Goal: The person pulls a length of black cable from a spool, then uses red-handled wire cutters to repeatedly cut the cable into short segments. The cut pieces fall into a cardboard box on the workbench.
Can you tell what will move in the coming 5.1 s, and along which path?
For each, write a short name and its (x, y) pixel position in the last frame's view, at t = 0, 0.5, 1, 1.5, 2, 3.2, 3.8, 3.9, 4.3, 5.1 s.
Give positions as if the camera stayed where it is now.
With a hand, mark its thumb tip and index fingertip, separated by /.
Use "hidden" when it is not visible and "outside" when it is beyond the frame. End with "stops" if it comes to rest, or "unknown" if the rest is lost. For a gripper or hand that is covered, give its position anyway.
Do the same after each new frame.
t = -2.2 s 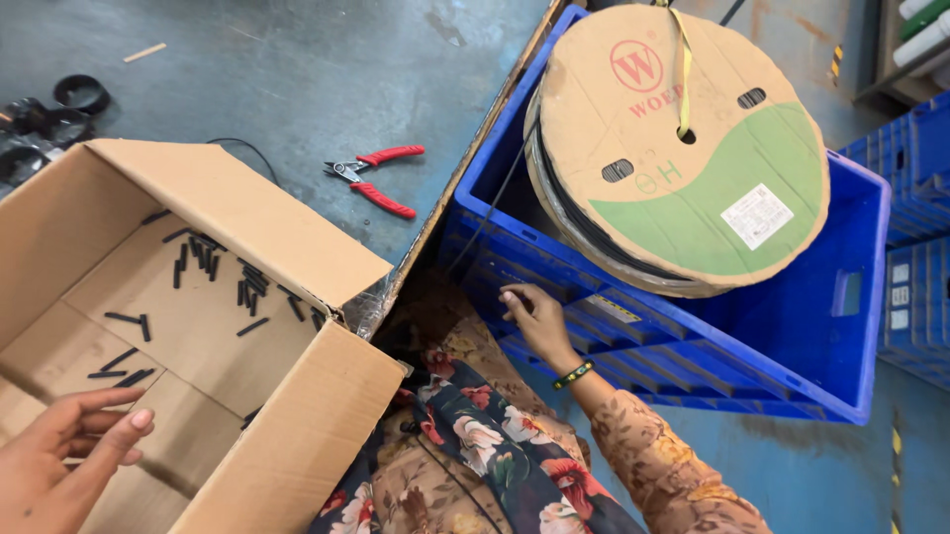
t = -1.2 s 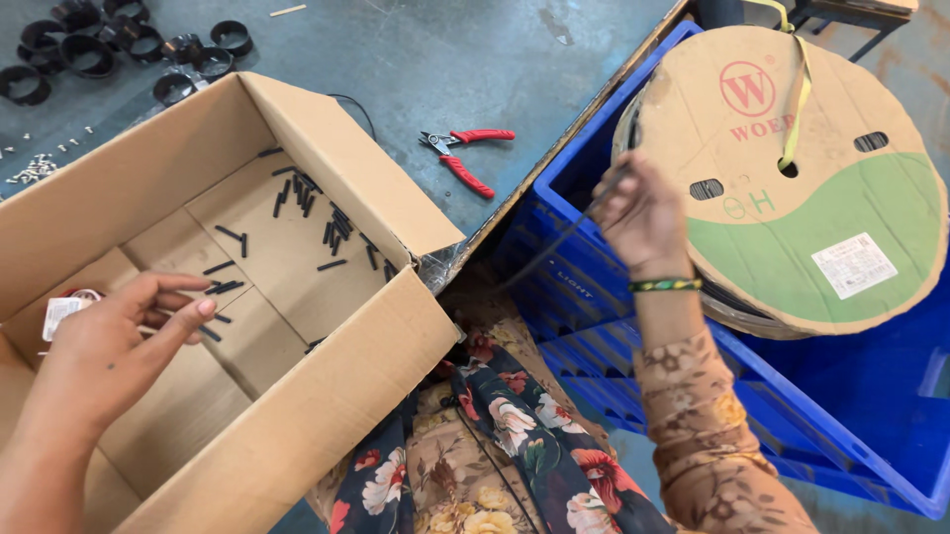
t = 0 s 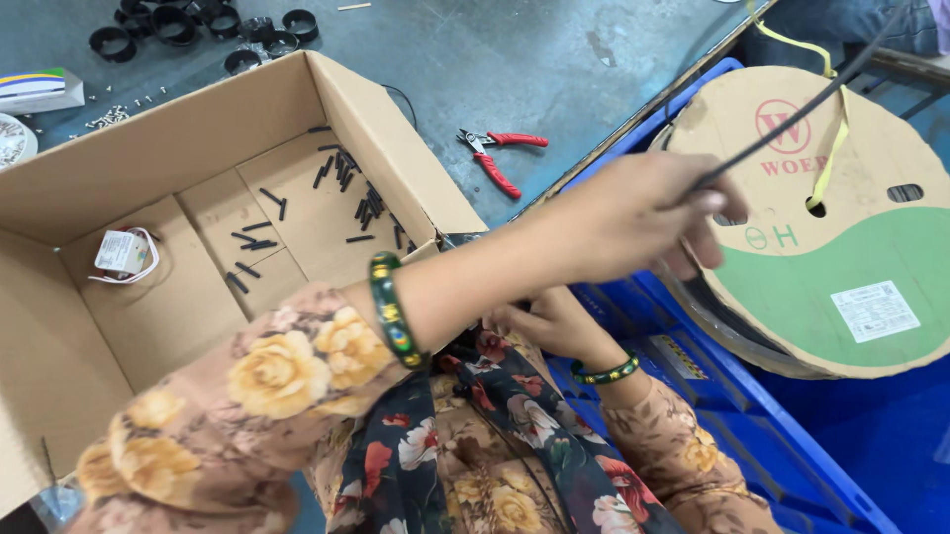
long black cable: (727, 166) (730, 255) (744, 257) (685, 169) (668, 202) (463, 156) (435, 325) (433, 335) (434, 377) (340, 388)
left hand: (728, 203)/(735, 203) (547, 334)/(557, 294) (579, 310)/(586, 264) (599, 204)/(617, 185) (530, 171)/(539, 127) (306, 247)/(350, 215) (135, 294)/(177, 275) (131, 299)/(168, 281) (92, 372)/(102, 340) (110, 361)/(115, 316)
right hand: (493, 308)/(495, 315) outside/(944, 223) outside (655, 267)/(648, 229) (679, 200)/(643, 214) (546, 131)/(519, 148) (391, 352)/(364, 354) (389, 367)/(361, 356) (489, 337)/(481, 331) (499, 183)/(529, 115)

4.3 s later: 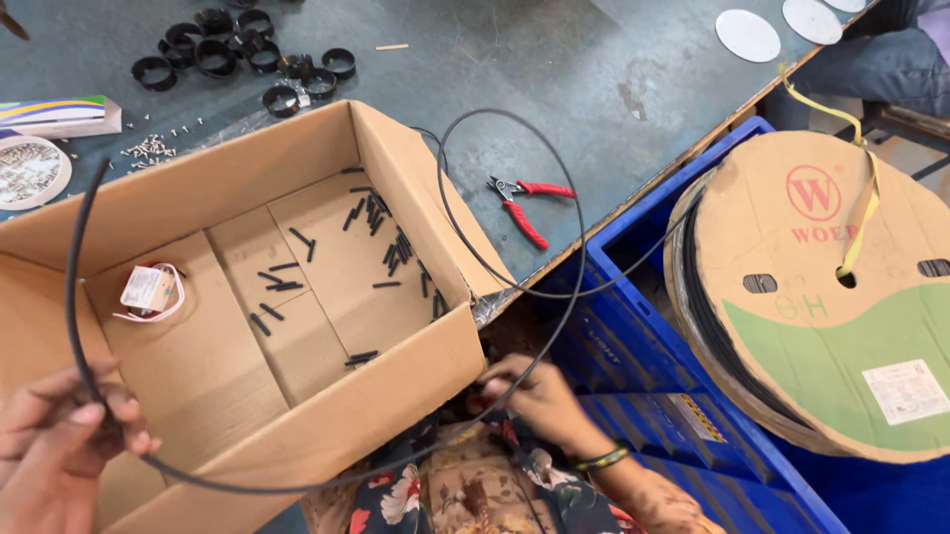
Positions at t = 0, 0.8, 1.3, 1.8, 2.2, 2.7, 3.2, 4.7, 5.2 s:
red-handled wire cutters: (520, 199) (520, 199) (561, 159) (413, 201) (255, 365) (196, 344) (229, 344) (226, 354) (234, 350)
long black cable: (445, 442) (370, 448) (407, 467) (388, 480) outside outside outside outside outside
left hand: (89, 418)/(101, 384) (110, 412)/(118, 363) (62, 415)/(82, 369) (29, 400)/(106, 385) (235, 368)/(268, 353) (232, 347)/(263, 342) (208, 336)/(232, 307) (226, 338)/(250, 317) (228, 337)/(250, 317)
right hand: (495, 386)/(487, 379) (509, 228)/(541, 164) (567, 183)/(584, 145) (450, 248)/(429, 168) (373, 368)/(312, 288) (317, 369)/(280, 283) (337, 364)/(308, 303) (321, 383)/(303, 332) (335, 363)/(324, 333)

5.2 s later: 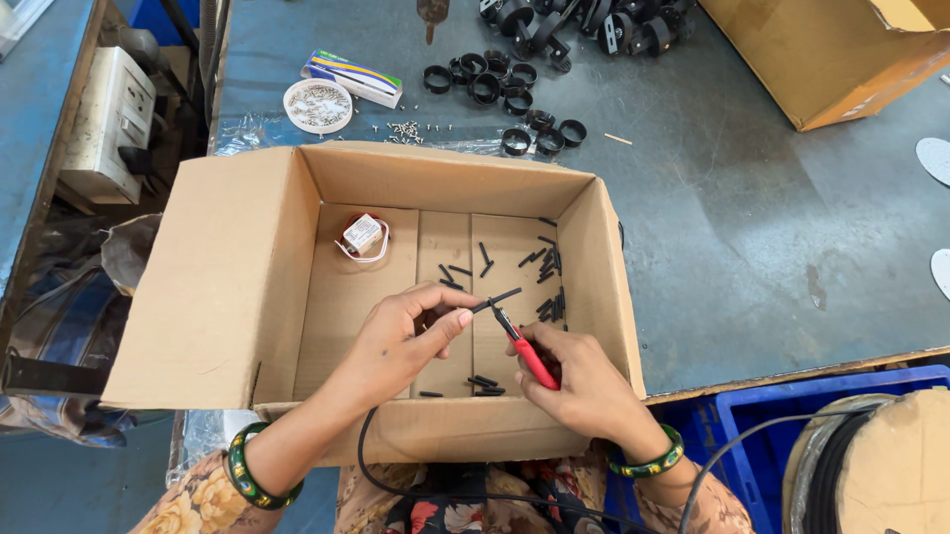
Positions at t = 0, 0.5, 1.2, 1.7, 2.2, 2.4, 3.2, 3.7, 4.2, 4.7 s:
red-handled wire cutters: (522, 347) (526, 330) (534, 326) (533, 325) (531, 328) (531, 328) (539, 321) (532, 329) stops
long black cable: (423, 497) (421, 513) (392, 449) (387, 466) stops
left hand: (468, 317)/(480, 309) (461, 313)/(465, 306) (489, 274)/(493, 271) (493, 286)/(491, 285) (492, 288)/(492, 289) (493, 288)/(490, 289) (474, 298)/(470, 294) (478, 294)/(476, 288) (483, 302)/(478, 296) (482, 302)/(478, 298)
right hand: (521, 380)/(517, 349) (530, 369)/(519, 357) (532, 377)/(517, 326) (523, 372)/(514, 327) (517, 370)/(515, 333) (520, 368)/(518, 340) (533, 357)/(526, 351) (525, 369)/(511, 343) (517, 374)/(509, 349) (523, 366)/(518, 354)

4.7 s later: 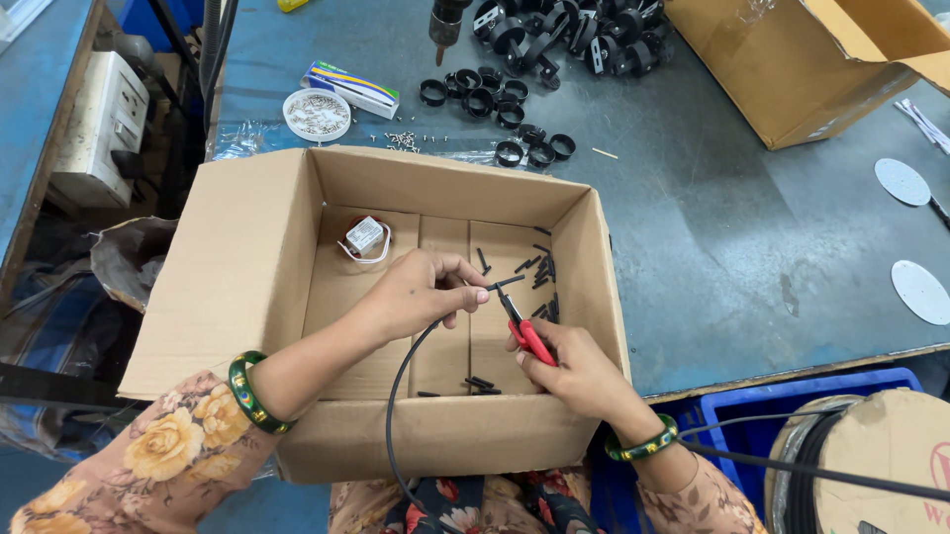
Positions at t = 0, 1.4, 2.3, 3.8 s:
red-handled wire cutters: (524, 331) (525, 331) (515, 379) (515, 379)
long black cable: (392, 460) (398, 459) outside outside
left hand: (485, 296)/(480, 295) (482, 293)/(484, 291) (501, 287)/(501, 272) (347, 273)/(336, 264)
right hand: (522, 358)/(516, 349) (523, 367)/(515, 353) (626, 363)/(633, 352) (572, 420)/(577, 417)

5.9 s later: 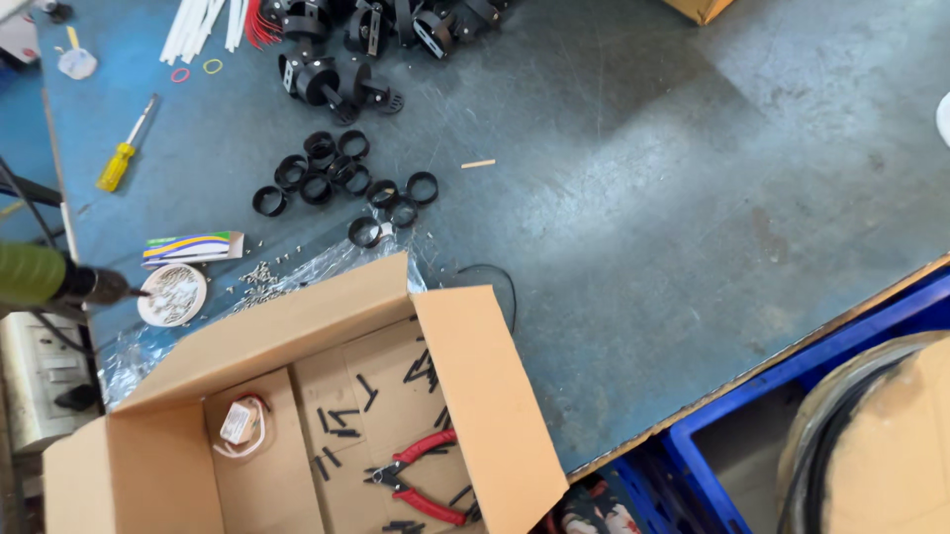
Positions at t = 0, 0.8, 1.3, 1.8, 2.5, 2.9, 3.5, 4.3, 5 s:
red-handled wire cutters: (411, 473) (411, 473) (411, 473) (411, 473) (431, 497) outside outside outside (382, 529)
long black cable: hidden outside outside outside (276, 521) outside outside outside outside
left hand: (255, 503)/(246, 488) outside outside outside outside/(254, 492) outside outside outside outside
right hand: (719, 334)/(732, 329) (592, 440)/(604, 423) (549, 485)/(559, 454) outside outside/(449, 448) outside/(397, 529) outside outside outside

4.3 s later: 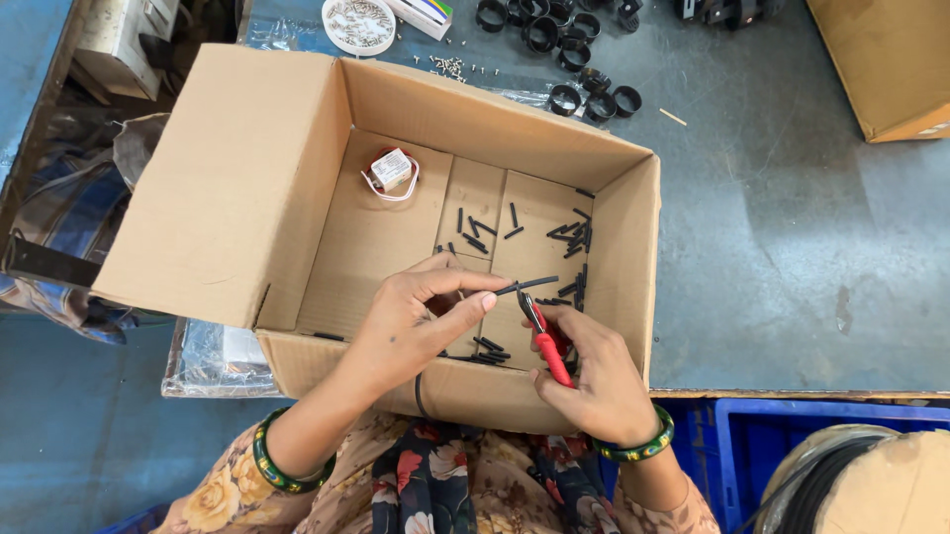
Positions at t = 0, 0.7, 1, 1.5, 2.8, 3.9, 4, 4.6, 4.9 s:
red-handled wire cutters: (543, 335) (540, 309) (539, 305) (545, 317) (553, 311) (550, 316) stops
long black cable: (419, 393) (433, 393) (433, 390) (440, 376) (472, 363) (450, 365) stops
left hand: (488, 302)/(502, 284) (485, 285)/(481, 269) (488, 284)/(479, 268) (493, 291)/(498, 271) (500, 324)/(482, 289) (493, 296)/(491, 280) stops
right hand: (540, 373)/(535, 320) (539, 343)/(529, 343) (540, 338)/(530, 340) (540, 365)/(527, 323) (548, 338)/(544, 326) (548, 352)/(535, 328) (548, 351)/(537, 332) (549, 359)/(534, 315) (551, 359)/(537, 328)

